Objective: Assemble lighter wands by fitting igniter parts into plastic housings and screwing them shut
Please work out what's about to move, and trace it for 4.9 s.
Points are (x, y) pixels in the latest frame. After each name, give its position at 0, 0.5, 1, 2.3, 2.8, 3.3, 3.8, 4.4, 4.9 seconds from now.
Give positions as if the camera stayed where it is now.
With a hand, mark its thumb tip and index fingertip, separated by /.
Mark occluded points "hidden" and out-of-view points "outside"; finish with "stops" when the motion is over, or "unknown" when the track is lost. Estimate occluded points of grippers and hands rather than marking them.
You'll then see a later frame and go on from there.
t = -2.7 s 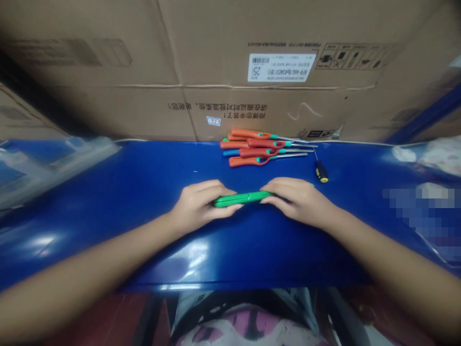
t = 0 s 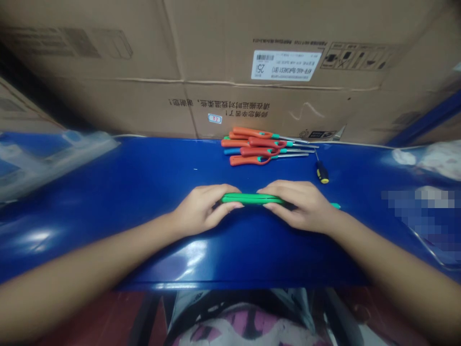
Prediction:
green lighter wand: (259, 199) (259, 200) (258, 201) (258, 203) (256, 201) (253, 199) (249, 194) (256, 201) (249, 183)
left hand: (240, 207)/(241, 198) (242, 206)/(241, 201) (242, 206)/(241, 202) (244, 208)/(247, 198) (242, 204)/(243, 196) (242, 207)/(243, 197) (239, 186)/(238, 181) (242, 194)/(249, 194) (236, 195)/(242, 183)
right hand: (267, 205)/(259, 198) (266, 201)/(264, 200) (265, 202)/(265, 200) (262, 212)/(254, 201) (263, 210)/(257, 200) (264, 205)/(262, 199) (264, 202)/(259, 186) (264, 207)/(260, 198) (275, 188)/(272, 171)

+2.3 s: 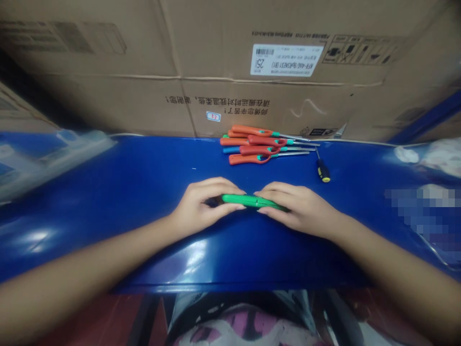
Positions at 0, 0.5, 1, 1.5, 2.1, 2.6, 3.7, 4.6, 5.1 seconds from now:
green lighter wand: (258, 203) (257, 201) (253, 198) (249, 193) (257, 201) (249, 183) (248, 193) (259, 194) (267, 194)
black and yellow screwdriver: (322, 168) (322, 168) (322, 168) (322, 168) (322, 168) (322, 168) (322, 168) (322, 168) (341, 139)
left hand: (244, 209)/(247, 198) (241, 204)/(242, 196) (242, 207)/(243, 197) (238, 185)/(237, 180) (241, 194)/(249, 193) (235, 195)/(241, 182) (240, 194)/(236, 201) (237, 202)/(239, 187) (237, 202)/(239, 191)
right hand: (262, 212)/(254, 200) (264, 210)/(257, 200) (265, 205)/(262, 199) (264, 202)/(259, 186) (265, 207)/(261, 197) (276, 188)/(272, 170) (270, 199)/(266, 192) (288, 171)/(294, 177) (331, 146)/(336, 131)

